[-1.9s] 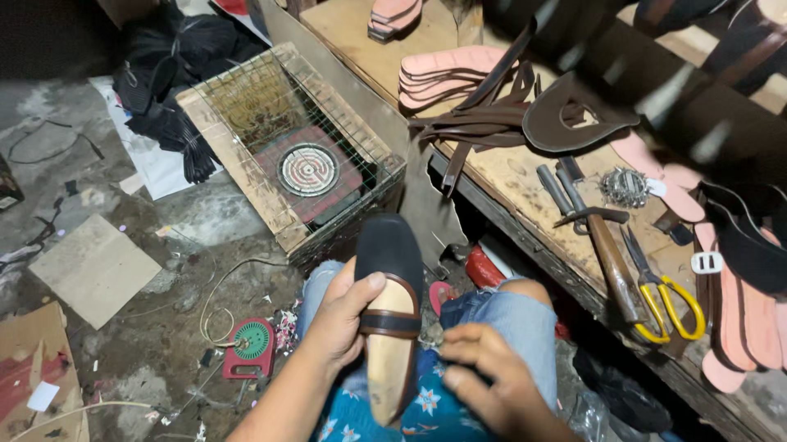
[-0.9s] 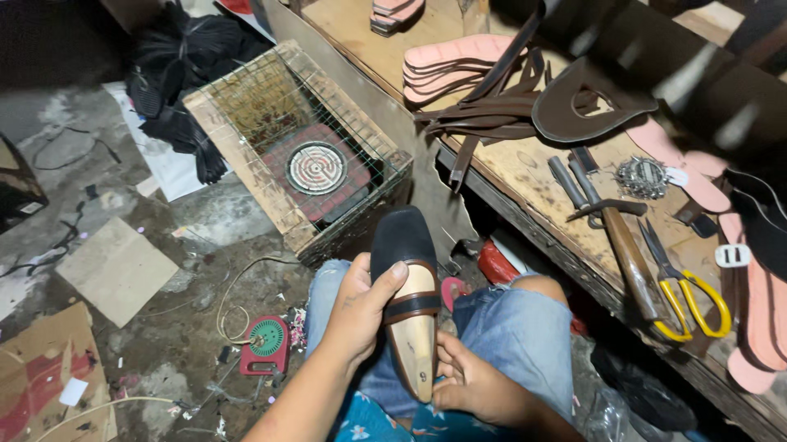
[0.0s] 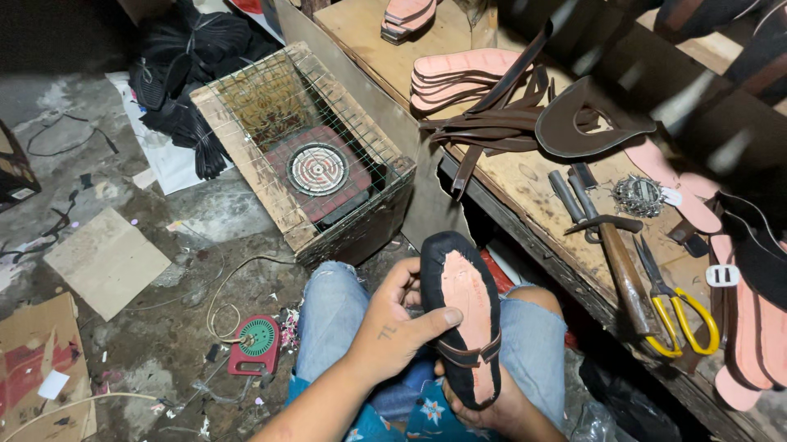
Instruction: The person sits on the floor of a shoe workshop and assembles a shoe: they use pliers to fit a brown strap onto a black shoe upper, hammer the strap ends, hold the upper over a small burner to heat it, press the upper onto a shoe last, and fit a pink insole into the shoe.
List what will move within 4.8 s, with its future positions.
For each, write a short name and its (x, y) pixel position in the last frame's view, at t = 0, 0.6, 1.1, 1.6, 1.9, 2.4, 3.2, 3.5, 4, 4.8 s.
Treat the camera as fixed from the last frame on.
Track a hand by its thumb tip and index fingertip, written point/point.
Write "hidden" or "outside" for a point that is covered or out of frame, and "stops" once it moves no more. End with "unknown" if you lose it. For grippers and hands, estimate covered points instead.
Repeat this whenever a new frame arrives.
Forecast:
black shoe with brown strap on a wooden last: (462, 319) (477, 302) (397, 272) (358, 256) (357, 258) (381, 290) (456, 268) (470, 273) (465, 275) (450, 281)
left hand: (454, 315)/(442, 271) (381, 274)/(431, 298) (357, 256)/(424, 265) (312, 252)/(381, 248) (309, 253)/(378, 248) (354, 260)/(402, 281) (427, 200)/(461, 194) (448, 213)/(479, 196) (447, 239)/(464, 200) (426, 232)/(450, 217)
right hand: (469, 347)/(441, 371) (576, 250)/(527, 254) (493, 274)/(501, 263) (490, 297)/(497, 290) (488, 297)/(495, 289) (484, 292)/(488, 275) (474, 326)/(424, 314) (485, 328)/(425, 310) (483, 320)/(416, 328) (471, 332)/(430, 328)

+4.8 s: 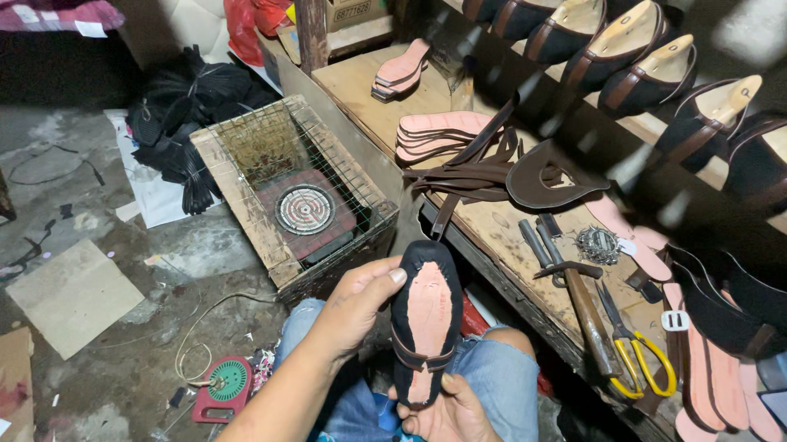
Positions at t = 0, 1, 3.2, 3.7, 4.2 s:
black shoe with brown strap on a wooden last: (425, 323) (398, 319) hidden hidden hidden
left hand: (402, 275)/(425, 262) (359, 271)/(362, 253) unknown
right hand: (445, 373)/(405, 369) (423, 384)/(430, 343) unknown

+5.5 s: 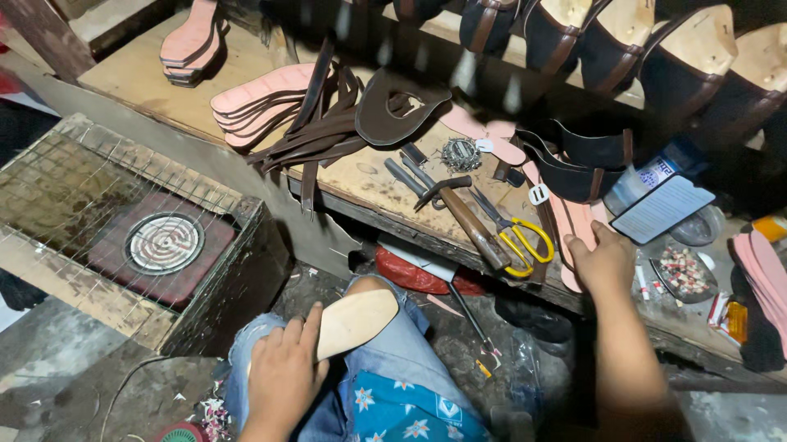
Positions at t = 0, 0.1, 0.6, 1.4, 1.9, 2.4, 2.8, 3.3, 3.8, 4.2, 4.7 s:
bare wooden shoe last: (334, 329) (334, 326) (325, 328) (323, 334) (315, 337) (321, 338) (301, 327) (293, 340) (295, 340) (307, 336) (319, 329)
pink insole with brown underside: (580, 221) (583, 222) (635, 221) (324, 325) (298, 330) (300, 334) (288, 340) (284, 348) (286, 346) (296, 334) (297, 320)
left hand: (324, 361)/(318, 299) (324, 359)/(317, 298) (310, 367)/(290, 317) (289, 370)/(270, 327) (282, 376)/(264, 328) (273, 360)/(266, 335) (240, 387)/(239, 358) (232, 397)/(233, 367) (235, 398)/(234, 367) (246, 374)/(243, 352) (275, 339)/(265, 323)
right hand: (568, 232)/(594, 216) (577, 225)/(599, 213) (661, 246)/(674, 244) (336, 350)/(313, 304) (313, 364)/(286, 319) (307, 372)/(279, 327) (377, 309)/(373, 288) (369, 320)/(367, 311) (367, 315)/(366, 308) (383, 303)/(383, 300) (312, 343)/(294, 301)

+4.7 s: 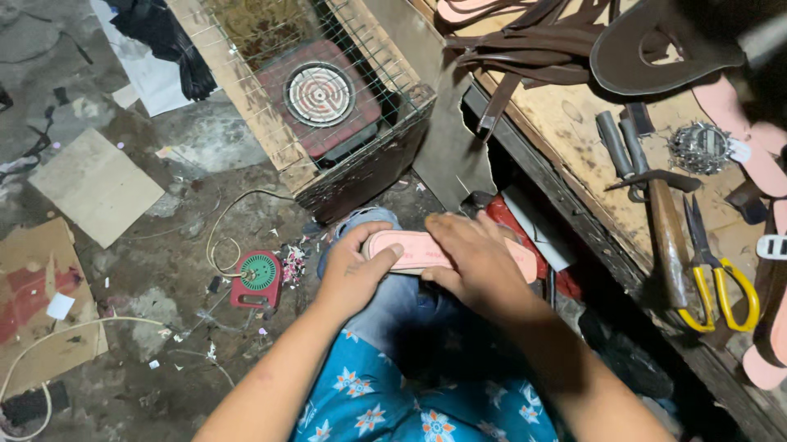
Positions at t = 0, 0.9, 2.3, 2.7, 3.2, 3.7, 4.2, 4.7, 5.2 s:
grey-handled metal pliers: (622, 151) (622, 151) (730, 144) (762, 223) (727, 219) stops
left hand: (400, 250)/(394, 228) (400, 283)/(396, 234) (400, 276)/(397, 235) unknown
right hand: (436, 275)/(438, 226) (416, 276)/(414, 234) (726, 174)/(741, 160) (764, 200)/(764, 212) (647, 142)/(653, 135) (646, 124)/(659, 127) (645, 120)/(658, 125) (646, 131)/(658, 126) (448, 236)/(441, 230)

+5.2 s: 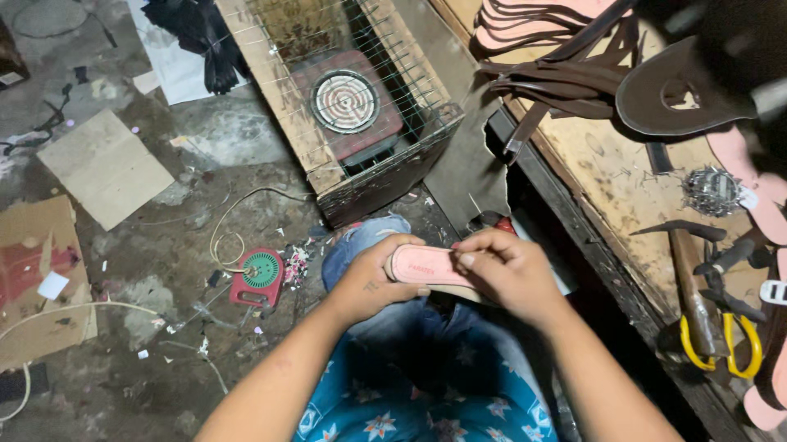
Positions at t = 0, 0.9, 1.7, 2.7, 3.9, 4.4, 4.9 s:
bare wooden shoe last: (453, 286) (461, 285) (463, 282) (456, 290) (461, 277) (462, 276) (466, 263)
wooden-handled cobbler's hammer: (690, 280) (690, 280) (690, 280) (689, 277) (437, 279) (463, 289) (550, 436)
left hand: (423, 295)/(423, 249) (414, 291)/(422, 250) (418, 289)/(420, 250) (413, 292)/(413, 246) (415, 283)/(416, 239) (415, 284)/(416, 243) (432, 285)/(434, 231)
right hand: (471, 255)/(465, 248) (402, 267)/(404, 261) (392, 273)/(394, 264) (650, 313)/(690, 285) (449, 316)/(447, 277) (462, 327)/(459, 297) outside/(530, 420)

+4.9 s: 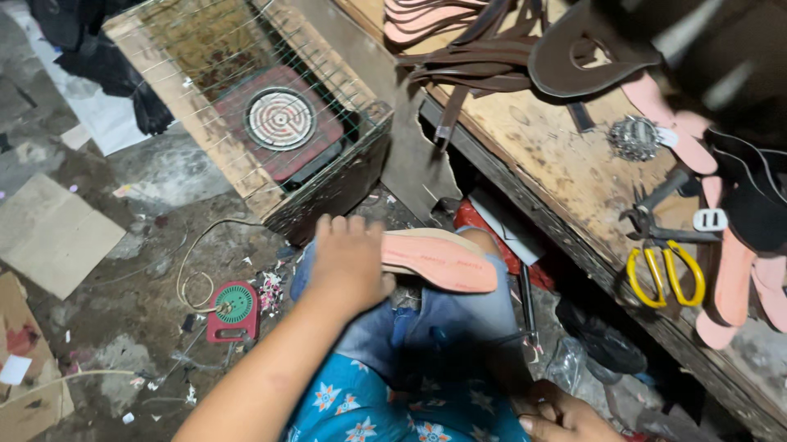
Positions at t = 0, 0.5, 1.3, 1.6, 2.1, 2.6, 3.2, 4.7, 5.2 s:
bare wooden shoe last: (416, 252) (470, 293) (452, 330) (445, 335) (439, 353) (438, 349) (456, 352) (418, 275) (421, 271)
pink insole with brown underside: (416, 257) (457, 215) (456, 230) (449, 252) (449, 275) (436, 264) (453, 296) (421, 264) (423, 262)
wooden-handled cobbler's hammer: (526, 399) (550, 422) stops
left hand: (387, 280)/(379, 227) (475, 302)/(501, 258) (442, 302)/(436, 230) (450, 317)/(421, 238) (442, 334)/(434, 270) (431, 321)/(421, 266) (467, 394)/(482, 294) (473, 300)/(475, 276) (477, 298)/(478, 272)
right hand: (525, 420)/(515, 388) (553, 279)/(556, 235) (490, 279)/(498, 233) (483, 305)/(491, 274) (481, 327)/(490, 294) (460, 331)/(464, 249) (524, 307)/(489, 281) (531, 244)/(532, 229) (586, 164)/(591, 161)

